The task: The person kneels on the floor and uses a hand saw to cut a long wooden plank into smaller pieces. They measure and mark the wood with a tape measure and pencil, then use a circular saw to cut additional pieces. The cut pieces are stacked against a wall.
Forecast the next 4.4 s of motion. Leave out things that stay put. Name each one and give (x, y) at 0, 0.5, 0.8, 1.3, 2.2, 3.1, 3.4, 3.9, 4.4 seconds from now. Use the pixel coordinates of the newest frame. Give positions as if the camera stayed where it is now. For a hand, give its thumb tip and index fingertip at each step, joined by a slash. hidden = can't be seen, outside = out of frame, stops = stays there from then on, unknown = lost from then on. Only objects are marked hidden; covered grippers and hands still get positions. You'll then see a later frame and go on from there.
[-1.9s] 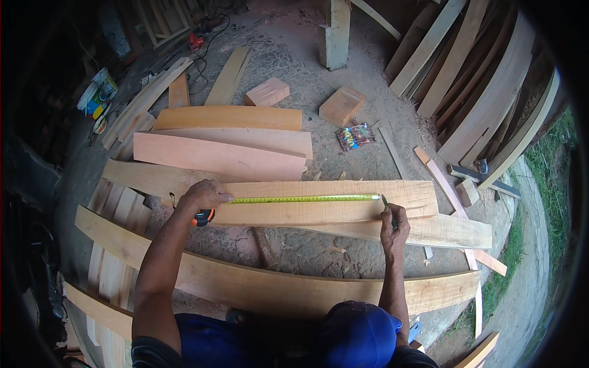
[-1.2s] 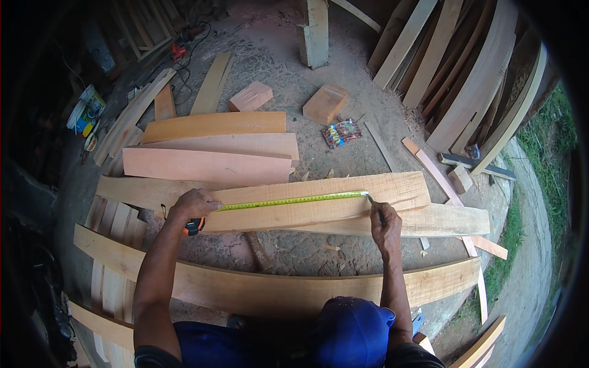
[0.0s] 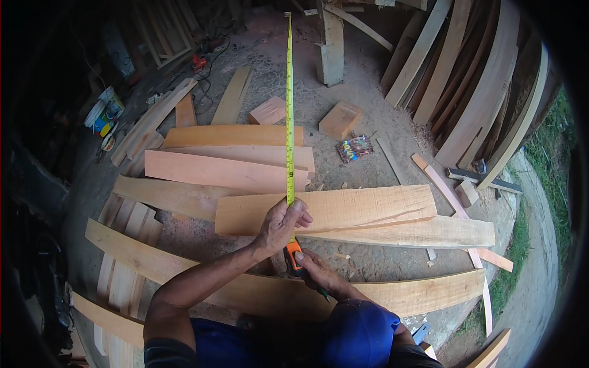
orange and black tape measure: (294, 257) (304, 250) (311, 249) (355, 290) (381, 297) stops
wide tan rough-sawn plank: (326, 209) (326, 209) (326, 209) (326, 209) (326, 209) (294, 222) (209, 287) hidden hidden
left hand: (298, 204)/(303, 213) (310, 215)/(317, 220) (285, 212)/(290, 201) (307, 226)/(321, 213) (217, 211)/(216, 190) (214, 245)/(226, 258) (103, 285)/(134, 296) (22, 212)/(53, 232) (37, 171)/(66, 195)
right hand: (298, 249)/(290, 258) (305, 255)/(300, 250) (312, 253)/(306, 250) (348, 306)/(365, 278) (393, 264)/(396, 256) (379, 245)/(345, 208) (411, 352)/(362, 276) unknown

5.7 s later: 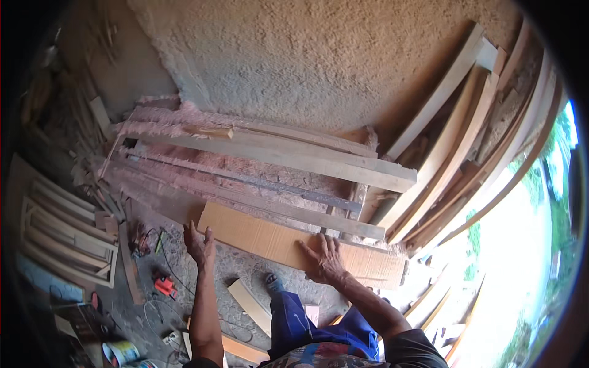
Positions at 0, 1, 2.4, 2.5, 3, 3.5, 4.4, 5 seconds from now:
wide tan rough-sawn plank: (299, 248) (302, 250) (288, 265) (289, 264) (302, 257) (306, 251) (290, 245) (291, 247)
narrow reddish-brown board: hidden hidden (457, 204) (454, 201) (451, 218) (482, 277) (361, 210) (367, 205)
left hand: (206, 228)/(188, 220) (272, 219)/(269, 212) (271, 235)/(259, 234) (273, 236)/(261, 233) (286, 232)/(280, 234) (300, 229)/(295, 223) (358, 194)/(356, 191) (293, 268)/(326, 254)
right hand: (306, 271)/(297, 242) (292, 270)/(293, 242) (442, 184)/(448, 179) (444, 186)/(449, 185) (464, 224)/(470, 227) (480, 334)/(501, 330) (367, 287)/(381, 285) (392, 278)/(394, 273)

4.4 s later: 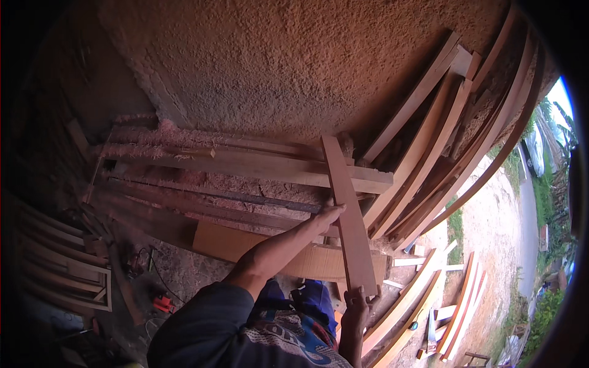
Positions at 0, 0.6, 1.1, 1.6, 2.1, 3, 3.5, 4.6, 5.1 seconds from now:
wide tan rough-sawn plank: (290, 257) (289, 258) (287, 256) (298, 251) (309, 255) (300, 260) (295, 265) (295, 268) (317, 265)
narrow reddish-brown board: (351, 219) (356, 213) (354, 211) (329, 185) stops
pale board with a broken end: hidden hidden hidden hidden hidden hidden (435, 213) (439, 205) (432, 227)
left hand: (347, 204)/(344, 200) (292, 276)/(321, 260) (272, 275)/(297, 255) (290, 269)/(312, 251) (349, 259)/(350, 237) (360, 262)/(352, 248) (358, 268)/(350, 253) (360, 261)/(345, 248) (353, 257)/(345, 242)
right hand: (362, 288)/(373, 285) (383, 277)/(385, 272) (380, 275)/(380, 270) (332, 286)/(351, 280) (382, 269)/(386, 266) (420, 187)/(427, 183) (430, 208)/(430, 204) (428, 207)/(429, 209) (428, 226)/(431, 230)

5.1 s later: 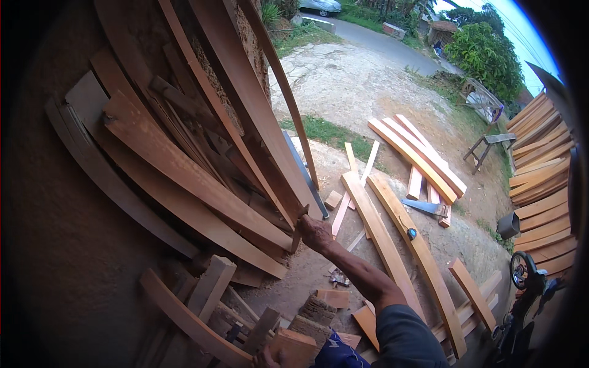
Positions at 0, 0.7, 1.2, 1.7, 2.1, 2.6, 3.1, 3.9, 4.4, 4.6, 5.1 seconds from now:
wide tan rough-sawn plank: (285, 352) outside outside outside outside outside outside outside (246, 351) stops
pale board with a broken end: (300, 227) hidden hidden outside outside outside outside outside stops
left hand: (284, 350)/(266, 344) outside unknown

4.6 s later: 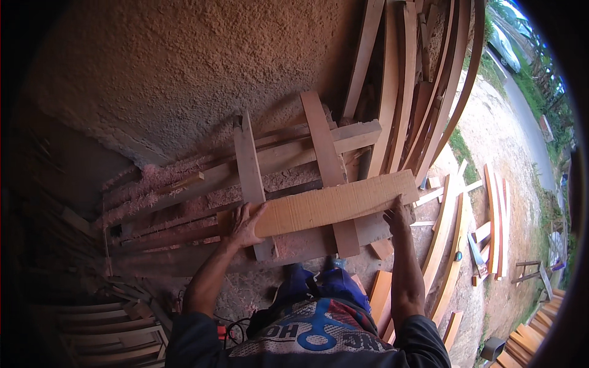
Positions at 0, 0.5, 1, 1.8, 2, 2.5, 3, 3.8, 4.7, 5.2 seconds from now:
wooden carpenter's square: hidden hidden hidden (39, 148) (39, 148) (39, 148) (39, 148) (39, 148) (125, 193) (241, 247)
left hand: (261, 241)/(264, 204) (261, 241)/(261, 206) (279, 242)/(274, 209) (252, 285)/(242, 271) (228, 284)/(220, 272) (197, 284)/(190, 276) (157, 249)/(146, 248) (154, 253)/(145, 252) (121, 231)/(126, 224) (213, 252)/(221, 248)
right hand: (401, 194)/(395, 198) (400, 196)/(398, 200) (362, 273)/(361, 276) (271, 272)/(272, 265) (240, 271)/(239, 266) (204, 258)/(203, 253) (103, 198)/(104, 193) (48, 120)/(50, 117) (138, 181)/(145, 181) (266, 270)/(296, 264)

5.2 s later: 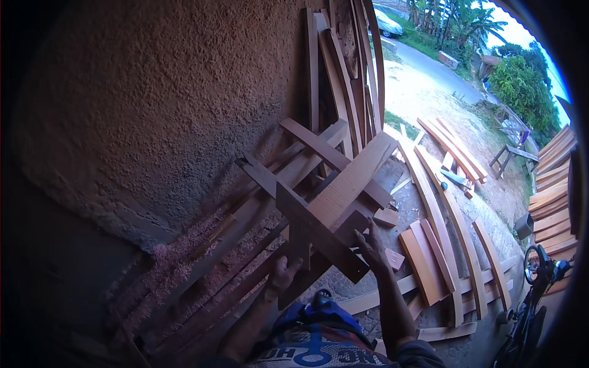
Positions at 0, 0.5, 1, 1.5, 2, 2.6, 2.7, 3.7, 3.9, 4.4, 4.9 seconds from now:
wooden carpenter's square: (319, 239) (353, 199) (349, 198) (351, 191) (351, 190) (360, 180) (360, 180) hidden hidden hidden hidden
left hand: (299, 260)/(300, 256) (342, 223)/(328, 212) (351, 209)/(328, 190) (349, 205)/(330, 187) (349, 200)/(331, 182) (339, 210)/(314, 196) (332, 219)/(308, 208) (316, 328)/(311, 330) (311, 346)/(308, 347) outside/(316, 366) outside
right hand: (357, 230)/(368, 219) (375, 216)/(381, 220) (370, 208)/(373, 215) (376, 173)/(376, 172) (377, 167)/(374, 170) (379, 169)/(375, 163) (370, 172)/(366, 166) (289, 344)/(285, 345) (284, 364)/(281, 363) outside outside

